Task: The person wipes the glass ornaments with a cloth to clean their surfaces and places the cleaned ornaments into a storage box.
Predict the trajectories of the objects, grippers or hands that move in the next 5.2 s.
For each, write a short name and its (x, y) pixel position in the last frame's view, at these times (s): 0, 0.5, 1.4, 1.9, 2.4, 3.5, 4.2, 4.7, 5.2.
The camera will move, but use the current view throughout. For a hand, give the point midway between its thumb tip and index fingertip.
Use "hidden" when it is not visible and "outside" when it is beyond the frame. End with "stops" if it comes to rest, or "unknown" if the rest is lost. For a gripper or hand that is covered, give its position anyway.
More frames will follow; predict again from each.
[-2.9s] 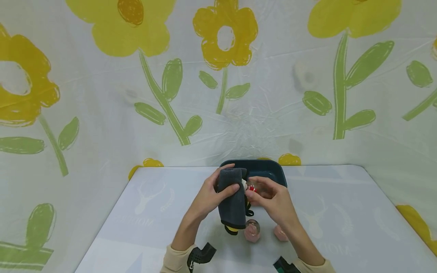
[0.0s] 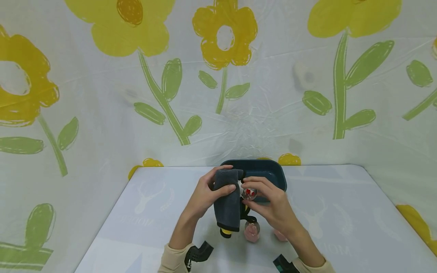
right hand: (243, 197) (243, 194) (249, 189) (245, 191) (243, 196) (248, 189) (247, 188) stops

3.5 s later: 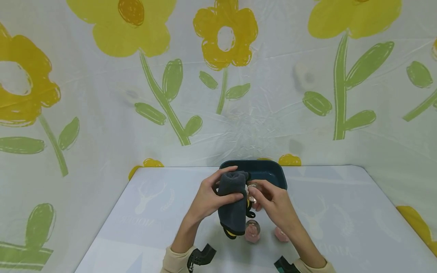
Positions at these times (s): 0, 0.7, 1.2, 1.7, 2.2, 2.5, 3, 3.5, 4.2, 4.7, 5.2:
dark gray and yellow cloth: (233, 203) (231, 202) (231, 200) (230, 200) (228, 200) (228, 199) (224, 198) (221, 196) (213, 193) (211, 191) (209, 190)
white-base snow globe with red figure: (252, 193) (251, 189) (250, 187) (250, 186) (250, 186) (250, 186) (250, 186) (248, 184) (248, 172) (244, 166) (241, 166)
left hand: (237, 183) (235, 181) (234, 179) (233, 178) (232, 177) (230, 177) (226, 176) (221, 174) (212, 170) (210, 169) (207, 169)
right hand: (248, 189) (248, 188) (246, 189) (247, 186) (248, 186) (247, 187) (248, 185) (247, 184) (246, 170) (241, 165) (237, 164)

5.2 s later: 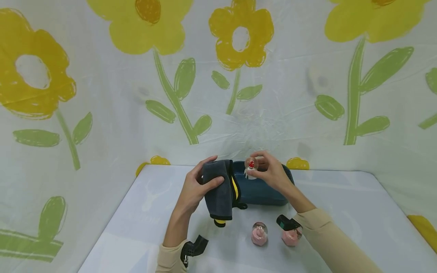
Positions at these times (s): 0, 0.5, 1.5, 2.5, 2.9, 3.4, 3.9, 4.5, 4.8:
white-base snow globe with red figure: (251, 168) (247, 167) (241, 168) (239, 177) stops
right hand: (247, 165) (244, 163) (237, 166) (235, 175) (237, 176) (237, 178) (237, 178) (237, 175) (239, 174)

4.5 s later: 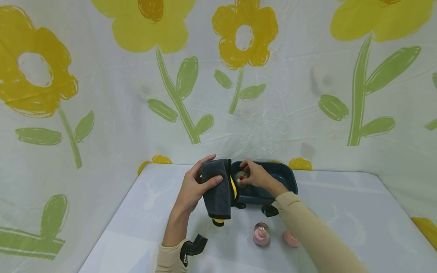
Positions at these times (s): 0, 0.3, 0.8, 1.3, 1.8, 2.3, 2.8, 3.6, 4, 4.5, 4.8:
right hand: (239, 175) (241, 174) (244, 176) (245, 181) (245, 188) (249, 200) (254, 213) (256, 232) (257, 233) stops

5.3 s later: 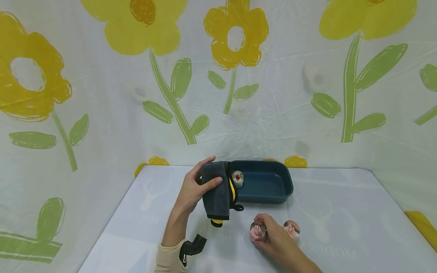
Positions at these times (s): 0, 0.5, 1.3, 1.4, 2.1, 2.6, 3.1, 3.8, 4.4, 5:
dark gray and yellow cloth: (216, 191) (217, 192) (218, 192) (219, 192) (221, 193) (223, 194) (224, 195) (231, 198) (235, 201) (234, 202)
pink-base snow globe: (258, 231) (258, 224) (267, 195) (266, 194) (265, 186) (270, 185) (270, 185) (259, 188) (255, 193) (254, 192)
left hand: (216, 169) (217, 169) (218, 169) (219, 170) (221, 171) (223, 171) (225, 172) (233, 176) (239, 179) (239, 180)
right hand: (253, 233) (254, 227) (266, 197) (265, 196) (262, 187) (267, 183) (267, 186) (259, 191) (253, 194) (253, 196)

